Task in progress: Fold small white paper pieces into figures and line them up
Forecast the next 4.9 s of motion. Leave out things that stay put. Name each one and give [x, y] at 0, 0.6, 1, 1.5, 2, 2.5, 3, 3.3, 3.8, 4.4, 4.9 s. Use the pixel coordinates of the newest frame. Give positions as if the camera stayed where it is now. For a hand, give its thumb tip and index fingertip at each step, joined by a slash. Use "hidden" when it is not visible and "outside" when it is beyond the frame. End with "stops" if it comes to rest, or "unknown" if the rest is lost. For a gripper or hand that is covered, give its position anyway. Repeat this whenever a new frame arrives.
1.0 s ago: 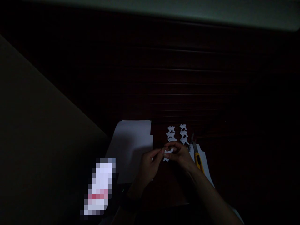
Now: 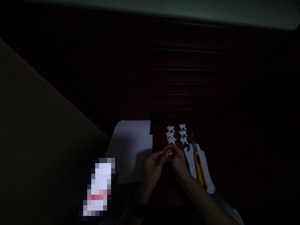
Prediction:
small folded white paper figure: [167, 153] [162, 153] [161, 154] [159, 154] [158, 152] [163, 155] [164, 150] [165, 152] [165, 154] stops
left hand: [167, 154]/[169, 152] [159, 148]/[162, 147] [159, 149]/[161, 151] [157, 148]/[158, 153] [156, 148]/[156, 152] [161, 149]/[162, 154] [160, 152]/[161, 151] [161, 154]/[162, 149] [161, 157]/[165, 152] [162, 165]/[166, 165] [154, 158]/[156, 161]
right hand: [166, 157]/[165, 150] [162, 151]/[162, 144] [163, 153]/[165, 149] [164, 151]/[166, 151] [160, 158]/[163, 146] [162, 156]/[164, 150] [166, 153]/[164, 148] [169, 155]/[167, 149] [170, 158]/[170, 155] [171, 159]/[171, 160] [170, 162]/[171, 164]

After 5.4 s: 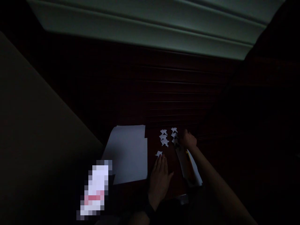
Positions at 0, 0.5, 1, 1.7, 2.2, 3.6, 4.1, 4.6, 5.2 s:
dark pen: [181, 140] [181, 139] [180, 138] [165, 147] [169, 149] [168, 149] [168, 149] [169, 148] [165, 148]
left hand: [171, 172]/[169, 158] [168, 176]/[169, 162] [167, 174]/[166, 161] [171, 174]/[168, 161] [168, 177]/[167, 162] stops
right hand: [182, 137]/[184, 134] [181, 139]/[182, 134] [180, 135]/[179, 134] [164, 146]/[164, 150] [164, 150]/[163, 152] [162, 151]/[162, 153] [162, 151]/[162, 154] [163, 150]/[163, 152] [159, 151]/[160, 154]

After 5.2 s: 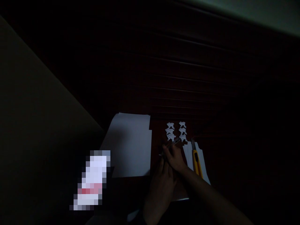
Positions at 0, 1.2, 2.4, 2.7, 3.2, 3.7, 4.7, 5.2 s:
dark pen: [172, 144] [170, 145] [170, 145] [170, 145] [178, 143] [181, 159] [181, 153] [181, 153]
left hand: [173, 178]/[175, 161] [173, 177]/[174, 161] [172, 178]/[174, 162] [173, 178]/[175, 162] [173, 178]/[175, 162] [169, 167]/[171, 162] [157, 164]/[154, 167] [156, 167]/[152, 169]
right hand: [166, 147]/[166, 151] [165, 148]/[165, 151] [165, 148]/[165, 151] [164, 148]/[165, 151] [172, 143]/[170, 143] [183, 155]/[173, 151] [171, 155]/[173, 161] [164, 159]/[165, 165]

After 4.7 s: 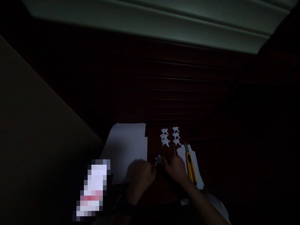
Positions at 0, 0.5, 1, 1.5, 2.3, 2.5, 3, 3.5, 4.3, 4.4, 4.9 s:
small folded white paper figure: [158, 160] [159, 160] [159, 162] [159, 162] [158, 164] [157, 163] [154, 163] [153, 133] stops
left hand: [153, 168]/[150, 172] [152, 171]/[149, 174] [152, 171]/[149, 174] [152, 171]/[149, 174] [148, 165]/[146, 168] [148, 163]/[145, 167] [147, 161]/[145, 165] [143, 159]/[142, 163] [145, 167]/[146, 170] [145, 167]/[146, 170] [128, 142]/[124, 139]
right hand: [165, 158]/[167, 164] [160, 163]/[161, 169] [160, 168]/[160, 172] [161, 174]/[160, 176] [159, 167]/[162, 166] [159, 168]/[161, 167] [160, 170]/[157, 165] [157, 135]/[156, 133] [139, 143]/[138, 138] [139, 144]/[139, 137] unknown

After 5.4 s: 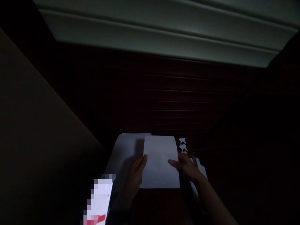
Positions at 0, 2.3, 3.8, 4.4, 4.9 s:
white paper sheet: [160, 162] [162, 158] [166, 153] [163, 151] [167, 157]
left hand: [149, 157]/[152, 161] [150, 157]/[150, 148] [153, 159]/[154, 156] stops
right hand: [171, 162]/[168, 159] [179, 164]/[175, 150] [183, 150]/[180, 148] [185, 148]/[182, 142] [184, 155]/[177, 148]

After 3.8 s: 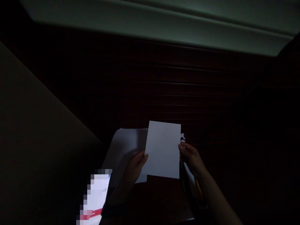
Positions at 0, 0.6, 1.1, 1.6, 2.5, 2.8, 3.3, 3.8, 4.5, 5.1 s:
white paper sheet: [163, 149] [160, 147] [164, 153] [165, 181] [162, 160] [163, 156] [163, 140] [150, 162] [171, 174] [174, 177]
left hand: [149, 155]/[151, 151] [146, 154]/[148, 150] [147, 157]/[150, 151] [128, 147]/[147, 152] [140, 153]/[141, 152] [140, 152]/[141, 150] [137, 149]/[136, 146] [136, 155]/[138, 150] [147, 159]/[148, 161] [146, 164]/[148, 165]
right hand: [181, 147]/[178, 144] [183, 144]/[180, 138] [182, 152]/[174, 144] [176, 167]/[173, 163] [182, 153]/[179, 144] [183, 150]/[178, 145] [185, 148]/[181, 143] [164, 173]/[168, 145] [180, 167]/[175, 163] [184, 167]/[176, 158]

